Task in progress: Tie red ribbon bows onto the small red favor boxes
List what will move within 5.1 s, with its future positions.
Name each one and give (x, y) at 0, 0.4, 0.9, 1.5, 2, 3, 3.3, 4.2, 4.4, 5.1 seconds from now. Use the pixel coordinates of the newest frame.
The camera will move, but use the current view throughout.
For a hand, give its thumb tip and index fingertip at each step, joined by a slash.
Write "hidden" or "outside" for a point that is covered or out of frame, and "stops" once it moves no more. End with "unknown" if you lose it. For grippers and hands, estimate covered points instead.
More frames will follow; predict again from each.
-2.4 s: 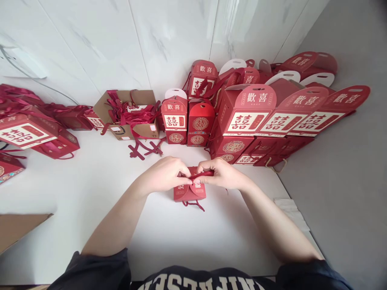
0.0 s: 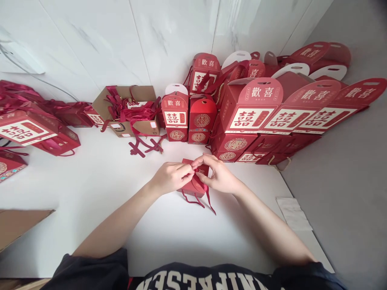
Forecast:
left hand: (189, 171)/(189, 176) (189, 172)/(189, 176) (190, 172)/(189, 176) (192, 175)/(187, 179) (192, 176)/(191, 181) (192, 178)/(192, 173) (188, 174)/(179, 180) (191, 178)/(173, 179) (191, 179)/(174, 179) (190, 182)/(190, 169)
right hand: (201, 173)/(195, 167) (202, 173)/(196, 170) (205, 167)/(199, 165) (230, 158)/(219, 155) (200, 163)/(200, 174) (201, 170)/(206, 179) (203, 171)/(214, 177) (204, 178)/(209, 176) (204, 180)/(210, 179) (202, 178)/(206, 173)

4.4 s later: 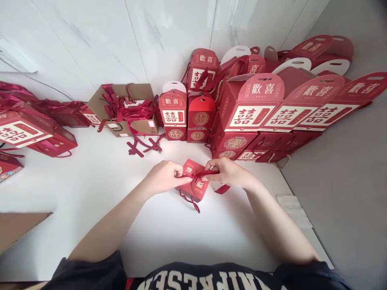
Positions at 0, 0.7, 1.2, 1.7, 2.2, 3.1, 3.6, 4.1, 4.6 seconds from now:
small red favor box: (193, 180) (193, 181) (193, 181) (192, 180) (192, 180) (183, 178) (184, 179) (186, 181) (191, 185)
red satin ribbon: (196, 176) (196, 177) (196, 176) (195, 174) (194, 176) (183, 173) (184, 174) (186, 179) (190, 180)
left hand: (191, 179)/(174, 179) (189, 183)/(190, 169) (187, 181)/(186, 173) (189, 181)/(174, 186) (191, 182)/(177, 189) (175, 173)/(161, 180) (185, 182)/(166, 179) (185, 187)/(167, 181) (188, 191)/(169, 185)
right hand: (203, 180)/(209, 179) (202, 178)/(206, 173) (200, 179)/(206, 173) (204, 168)/(203, 162) (203, 177)/(200, 167) (211, 173)/(208, 178) (198, 175)/(200, 192) (204, 182)/(201, 173) (199, 179)/(197, 174)

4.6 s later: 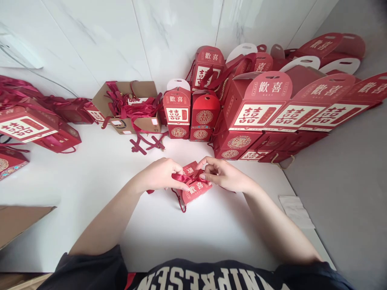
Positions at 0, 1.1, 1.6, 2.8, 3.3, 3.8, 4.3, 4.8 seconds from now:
left hand: (191, 189)/(172, 182) (174, 188)/(176, 189) (194, 177)/(191, 178) (195, 181)/(192, 177) (194, 176)/(191, 175) (192, 173)/(187, 172) (194, 177)/(185, 172) (187, 174)/(192, 173)
right hand: (202, 177)/(200, 172) (203, 173)/(200, 170) (203, 174)/(201, 170) (196, 174)/(189, 173) (196, 169)/(196, 171) (193, 175)/(194, 173) (197, 179)/(194, 181) (196, 179)/(196, 177)

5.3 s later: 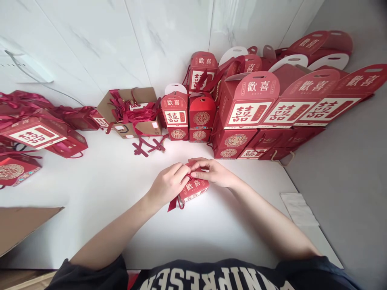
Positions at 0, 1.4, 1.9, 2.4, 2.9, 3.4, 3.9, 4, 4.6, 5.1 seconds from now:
left hand: (186, 174)/(187, 176) (172, 176)/(178, 171) (172, 175)/(179, 178) (180, 167)/(184, 164) (190, 178)/(188, 172) (190, 180)/(187, 172) (190, 181)/(187, 171) (191, 181)/(188, 171) (190, 181)/(186, 174) (189, 183)/(182, 177)
right hand: (192, 175)/(189, 174) (201, 171)/(205, 173) (200, 171)/(201, 172) (200, 167)/(199, 174) (198, 170)/(199, 177) (198, 172)/(196, 166) (199, 167)/(202, 173) (201, 166)/(204, 173) (214, 177)/(215, 180) (199, 174)/(206, 180)

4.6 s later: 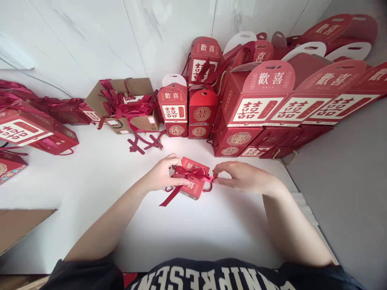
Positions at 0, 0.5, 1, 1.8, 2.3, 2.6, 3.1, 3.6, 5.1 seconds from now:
left hand: (190, 182)/(185, 173) (188, 184)/(181, 177) (189, 188)/(182, 180) (190, 171)/(189, 171) (190, 172)/(190, 172) (189, 174)/(187, 171) (187, 181)/(175, 178) (184, 175)/(173, 180) (187, 168)/(176, 175)
right hand: (215, 178)/(216, 180) (200, 175)/(206, 181) (203, 171)/(210, 179) (202, 178)/(207, 174) (204, 186)/(209, 183) (212, 196)/(215, 191) (198, 173)/(204, 177) (200, 173)/(208, 181) (187, 187)/(183, 188)

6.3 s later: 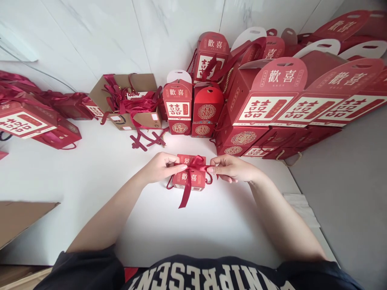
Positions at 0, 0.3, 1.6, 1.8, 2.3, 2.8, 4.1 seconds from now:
left hand: (186, 167)/(178, 175) (186, 166)/(182, 172) (195, 171)/(182, 174) (196, 177)/(182, 174) (195, 179)/(186, 173) (192, 182)/(190, 171) (185, 170)/(187, 161)
right hand: (207, 170)/(215, 177) (208, 179)/(216, 181) (200, 166)/(204, 171) (201, 171)/(208, 177) (205, 172)/(211, 176) (203, 167)/(211, 175) (201, 159)/(201, 168)

